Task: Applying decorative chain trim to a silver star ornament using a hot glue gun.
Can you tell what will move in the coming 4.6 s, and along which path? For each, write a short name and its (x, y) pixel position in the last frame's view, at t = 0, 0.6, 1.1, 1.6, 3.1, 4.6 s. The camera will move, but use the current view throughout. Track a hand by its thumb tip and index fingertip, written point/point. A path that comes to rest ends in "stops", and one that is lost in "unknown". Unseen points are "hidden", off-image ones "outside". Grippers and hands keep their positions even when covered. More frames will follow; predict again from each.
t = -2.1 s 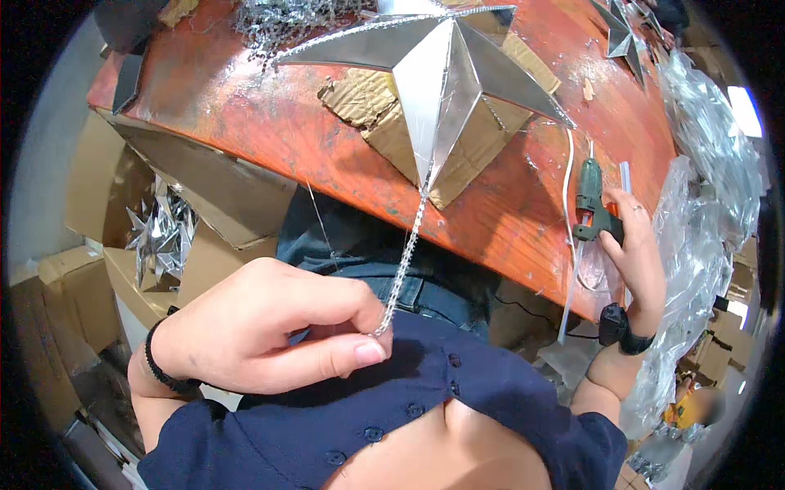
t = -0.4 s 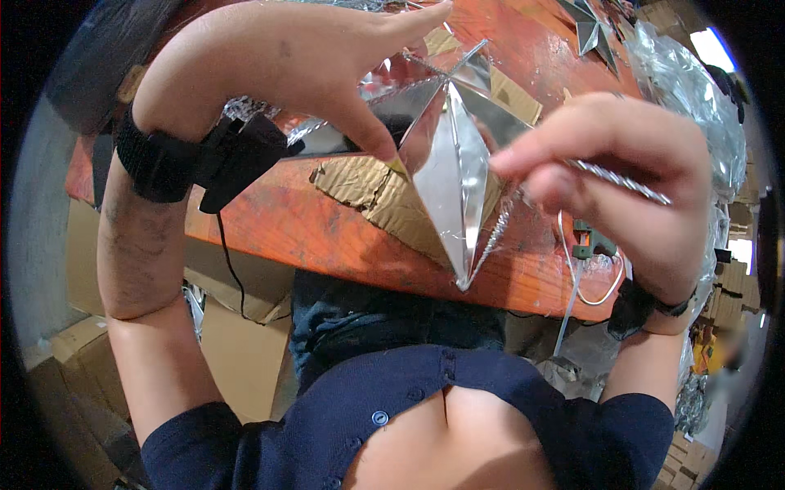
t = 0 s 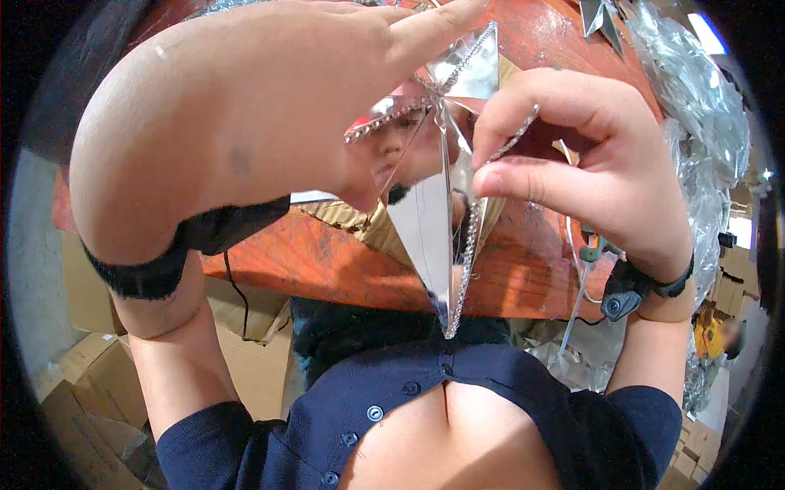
silver chain trim strand: (473, 220) (456, 229) (456, 231) (460, 228) (468, 222) (461, 225)
right hand: (484, 192)/(492, 175) (473, 186)/(479, 162) (472, 179)/(477, 160) (476, 173)/(478, 152) (508, 126)/(501, 118) (496, 126)/(494, 118)

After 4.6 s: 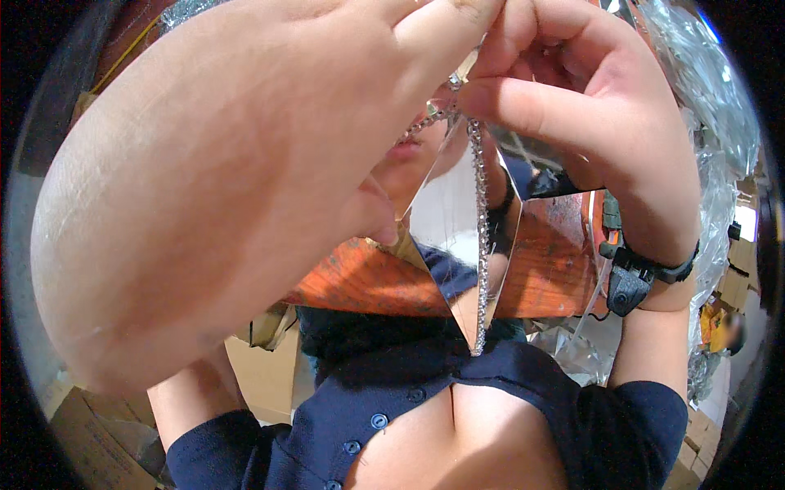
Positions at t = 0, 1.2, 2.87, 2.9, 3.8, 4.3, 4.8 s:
large silver star ornament: (461, 145) (463, 140) (407, 118) (404, 118) (436, 117) stops
green hot glue gun: (611, 216) hidden (606, 208) (605, 211) (648, 97) (614, 169) (603, 149)
silver chain trim strand: (482, 230) (479, 226) (281, 141) stops
silver chain trim strand: hidden hidden hidden hidden (422, 359) (460, 375) (460, 378)
right hand: (532, 126)/(527, 116) (532, 283)/(545, 293) (611, 254)/(617, 208) (613, 254)/(617, 209) (685, 216)/(657, 92) (648, 273)/(602, 133) (624, 200)/(595, 123)

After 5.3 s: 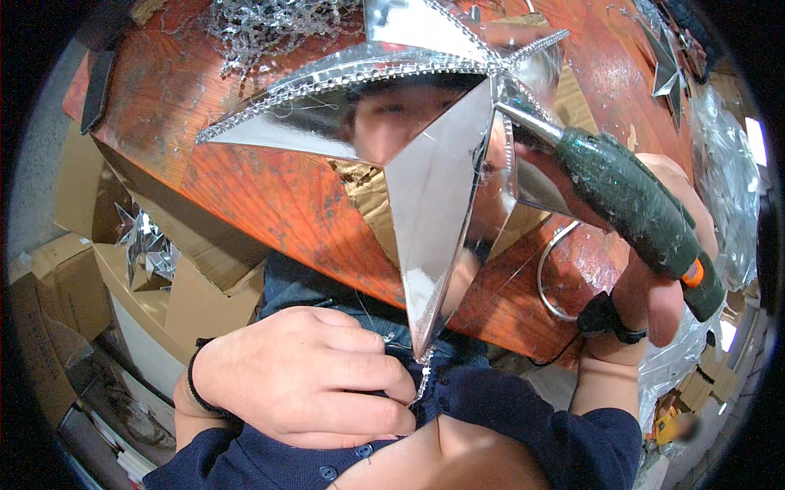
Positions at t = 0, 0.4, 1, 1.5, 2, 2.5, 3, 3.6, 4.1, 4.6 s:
green hot glue gun: (632, 206) (625, 246) (615, 264) (608, 364) (573, 366) (553, 393) (566, 393) (670, 211) (623, 277) (623, 277)
silver chain trim strand: (423, 382) (427, 386) (425, 385) (425, 387) (433, 389) (434, 388) (415, 362) (438, 339) (422, 395) (416, 390)
left hand: (387, 432)/(404, 424) (389, 434)/(403, 427) (390, 433)/(404, 429) (389, 435)/(406, 429) (388, 444)/(407, 445) (382, 448)/(408, 446) (384, 405)/(373, 394) (444, 376)/(446, 369) (414, 450)/(412, 452) (191, 366)/(191, 332)
right hand: (653, 254)/(629, 190) (619, 240)/(630, 206) (598, 248)/(629, 239) (602, 344)/(631, 295) (566, 385)/(620, 302) (553, 439)/(607, 327) (564, 393)/(612, 325) (663, 244)/(676, 212) (484, 360)/(467, 346) (435, 457)/(408, 453)

